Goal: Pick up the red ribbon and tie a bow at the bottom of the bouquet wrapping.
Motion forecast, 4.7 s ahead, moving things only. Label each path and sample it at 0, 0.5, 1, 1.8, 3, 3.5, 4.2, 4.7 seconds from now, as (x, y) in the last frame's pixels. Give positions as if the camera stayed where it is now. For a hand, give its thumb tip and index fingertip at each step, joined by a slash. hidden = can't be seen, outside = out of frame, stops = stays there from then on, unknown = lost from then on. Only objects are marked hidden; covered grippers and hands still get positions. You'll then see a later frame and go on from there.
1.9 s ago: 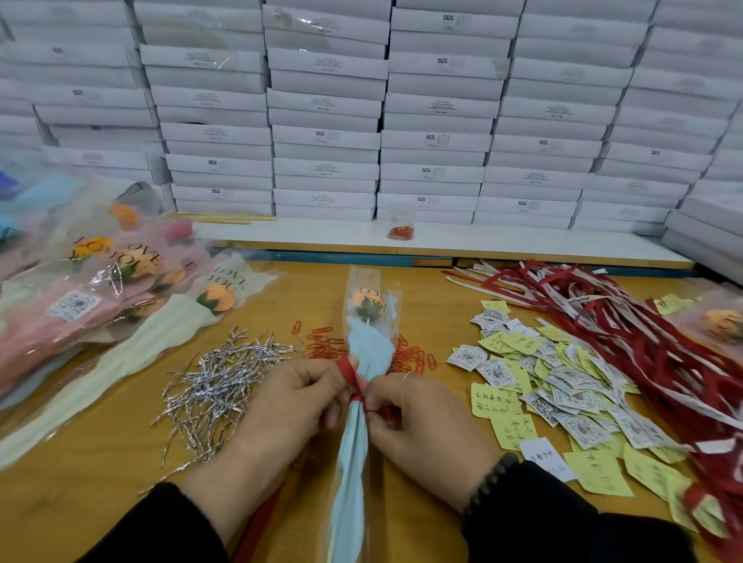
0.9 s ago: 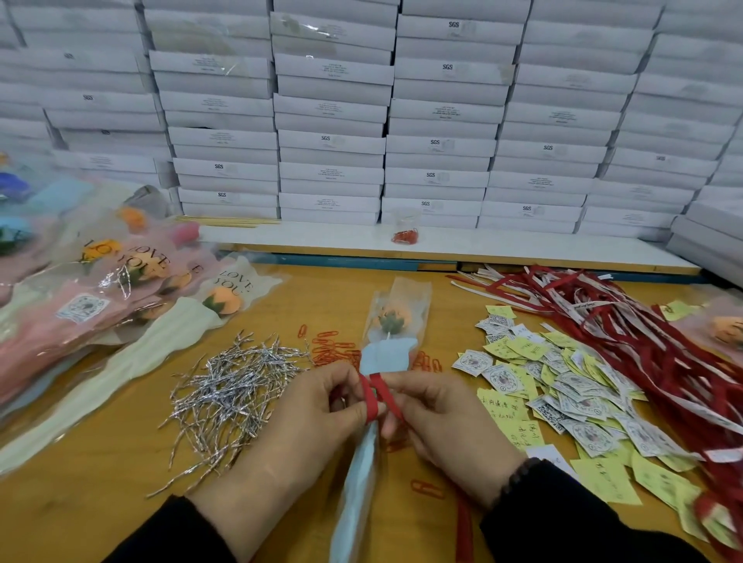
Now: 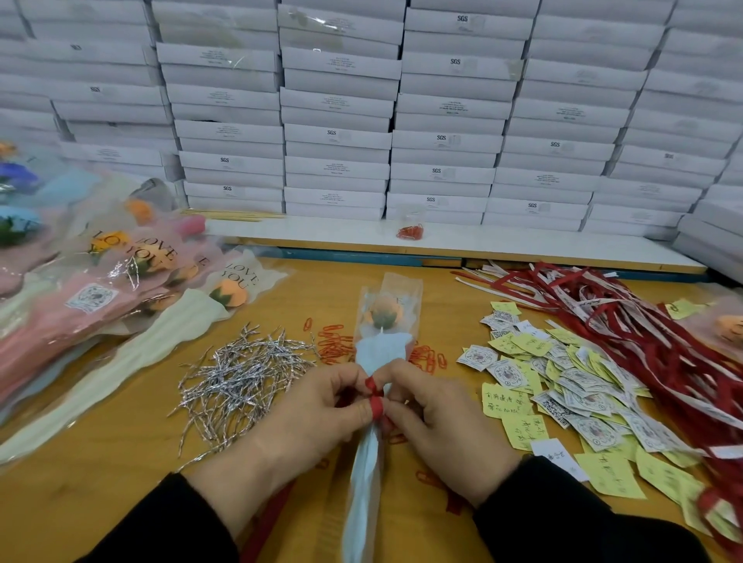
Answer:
orange rose bouquet in light blue wrapping: (375, 389) (382, 384) (387, 382) (384, 387) (366, 392) (363, 411) (296, 457) (310, 476)
red ribbon: (376, 402) (384, 396) (386, 394) (384, 400) (361, 421) (338, 465) hidden hidden
left hand: (385, 396)/(376, 405) (368, 383)/(361, 395) (344, 383)/(335, 395) (325, 381)/(316, 394) (370, 420)/(365, 344) (377, 395)/(385, 366) (358, 363)/(363, 384) (375, 342)/(367, 355)
right hand: (375, 399)/(362, 390) (387, 388)/(397, 391) (421, 394)/(424, 397) (437, 407)/(444, 409) (393, 349)/(399, 374) (392, 360)/(398, 362) (359, 376)/(366, 389) (390, 369)/(384, 371)

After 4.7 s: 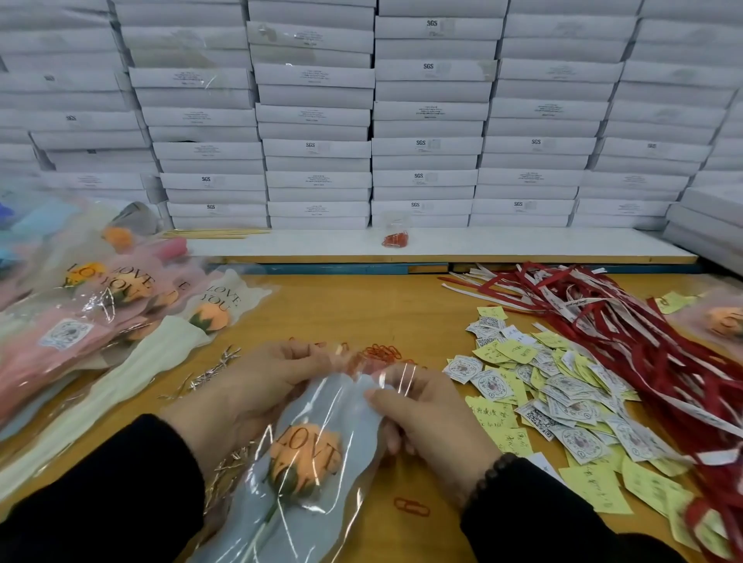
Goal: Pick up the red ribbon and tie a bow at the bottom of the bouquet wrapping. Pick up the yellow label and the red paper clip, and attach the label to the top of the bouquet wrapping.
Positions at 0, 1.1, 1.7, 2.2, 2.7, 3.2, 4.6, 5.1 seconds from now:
orange rose bouquet in light blue wrapping: (284, 511) (301, 519) stops
yellow label with white QR-code back: (492, 385) (486, 383) (464, 361) (345, 343) (346, 360) (329, 360) (332, 383) (327, 379)
left hand: (348, 365)/(344, 376) (342, 371)/(341, 377) (343, 372)/(343, 379) (339, 369)/(341, 378) (337, 371)/(344, 374) (346, 376)/(352, 372) (338, 359)/(347, 379) (328, 359)/(335, 377)
right hand: (366, 391)/(360, 393) (469, 380)/(498, 374) (461, 352)/(465, 353) (355, 343)/(355, 331) (355, 340)/(349, 343) (330, 329)/(318, 333) (337, 359)/(339, 369) (404, 380)/(407, 377)

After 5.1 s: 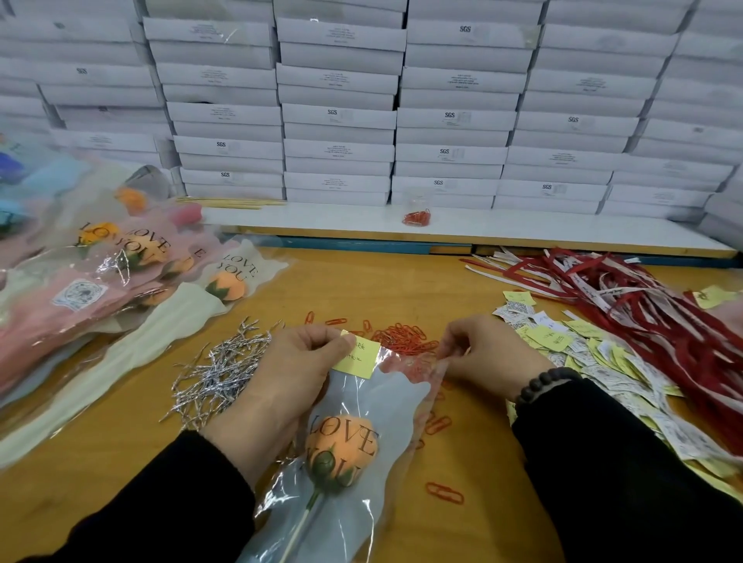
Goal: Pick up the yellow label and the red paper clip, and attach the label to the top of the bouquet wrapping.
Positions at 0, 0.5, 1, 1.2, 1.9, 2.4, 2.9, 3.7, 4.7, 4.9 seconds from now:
yellow label with white QR-code back: (356, 355) (360, 356) (361, 357) (363, 358) (368, 359) (371, 363) (370, 362) (374, 365) (363, 356) (361, 356)
red paper clip: hidden (427, 356) (433, 305) (407, 300) (388, 322) (378, 333) (378, 334) (373, 331) (368, 336) (365, 337)
left hand: (354, 335)/(362, 354) (358, 337)/(362, 357) (358, 336)/(365, 354) (361, 337)/(367, 353) (367, 338)/(374, 352) (370, 342)/(378, 355) (371, 341)/(379, 355) (372, 344)/(379, 360) (364, 332)/(374, 347) (361, 330)/(370, 347)
right hand: (431, 361)/(434, 359) (423, 351)/(432, 353) (425, 316)/(435, 309) (396, 320)/(401, 304) (380, 316)/(388, 314) (381, 323)/(377, 322) (369, 321)/(378, 324) (365, 313)/(384, 329) (366, 324)/(366, 329) (365, 336)/(361, 326)

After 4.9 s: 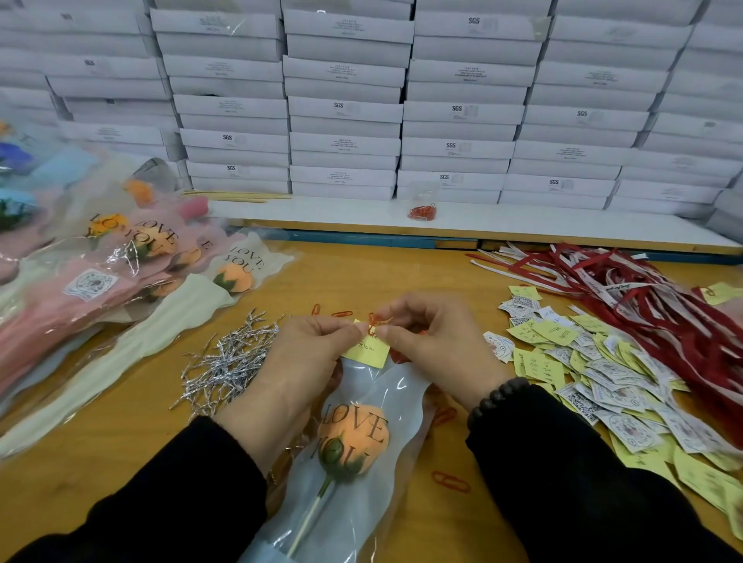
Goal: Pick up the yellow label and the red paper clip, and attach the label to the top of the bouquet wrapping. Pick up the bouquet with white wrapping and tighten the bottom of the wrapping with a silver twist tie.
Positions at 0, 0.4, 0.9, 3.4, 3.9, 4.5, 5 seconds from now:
orange rose bouquet in light blue wrapping: (330, 490) (328, 491) (345, 481) hidden hidden outside outside
yellow label with white QR-code back: (368, 347) (368, 350) (387, 331) hidden hidden outside outside
red paper clip: (371, 329) (369, 338) (390, 323) hidden hidden outside outside
right hand: (372, 328)/(368, 317) (373, 330)/(364, 331) (395, 315)/(387, 315) unknown

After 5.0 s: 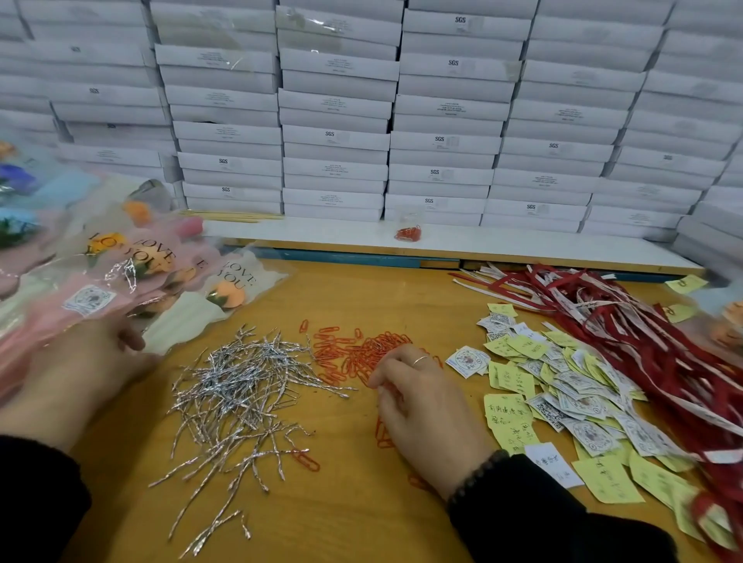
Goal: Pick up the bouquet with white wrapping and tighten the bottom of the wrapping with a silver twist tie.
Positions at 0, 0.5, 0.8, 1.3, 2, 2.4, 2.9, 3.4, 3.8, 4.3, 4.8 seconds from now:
orange rose bouquet in white wrapping: (137, 348) (139, 346) (173, 315) (362, 342) (395, 370) (378, 375) (371, 371) stops
left hand: (159, 365)/(138, 354) (136, 361)/(137, 354) (178, 311)/(184, 303) (367, 336)/(370, 324) (368, 343)/(368, 359) (382, 393)/(377, 389) (359, 362)/(369, 374) (365, 372)/(362, 373) (365, 374)/(367, 373) (366, 370)/(375, 377) (366, 375)/(370, 380)
right hand: (381, 374)/(364, 372) (369, 378)/(351, 379) (360, 376)/(345, 378) (375, 331)/(361, 352) (407, 345)/(401, 340) (390, 337)/(386, 342) (379, 365)/(386, 367) (375, 370)/(382, 373) (374, 369)/(381, 374) (373, 369)/(381, 370) (372, 374)/(375, 374)

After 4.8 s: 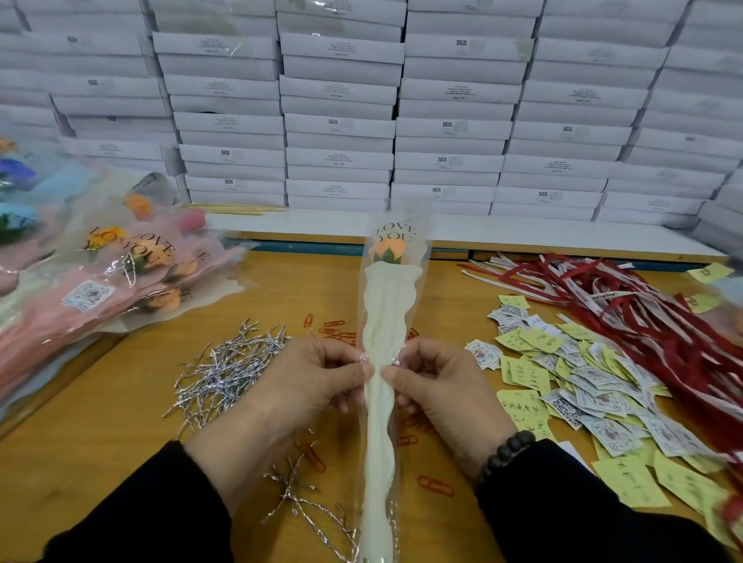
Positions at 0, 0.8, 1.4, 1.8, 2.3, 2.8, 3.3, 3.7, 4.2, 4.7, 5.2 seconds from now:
orange rose bouquet in white wrapping: (378, 373) (379, 372) (377, 371) (378, 373) (386, 370) (388, 371) (384, 370) (334, 349) (327, 348) stops
left hand: (372, 371)/(377, 377) (374, 371)/(379, 375) (376, 373)/(378, 372) (380, 377)/(374, 369) (381, 367)/(381, 363) (396, 368)/(392, 368) (402, 369)/(381, 368) (348, 341)/(339, 334) (340, 332)/(333, 327) (341, 330)/(335, 325) (340, 326)/(338, 324)
right hand: (378, 370)/(382, 370) (378, 372)/(386, 370) (377, 371)/(386, 369) (376, 367)/(383, 370) (382, 357)/(392, 365) (383, 358)/(391, 366) (379, 356)/(387, 368) (363, 389)/(364, 386) (327, 448)/(329, 457) (332, 433)/(335, 437) (407, 352)/(404, 362)

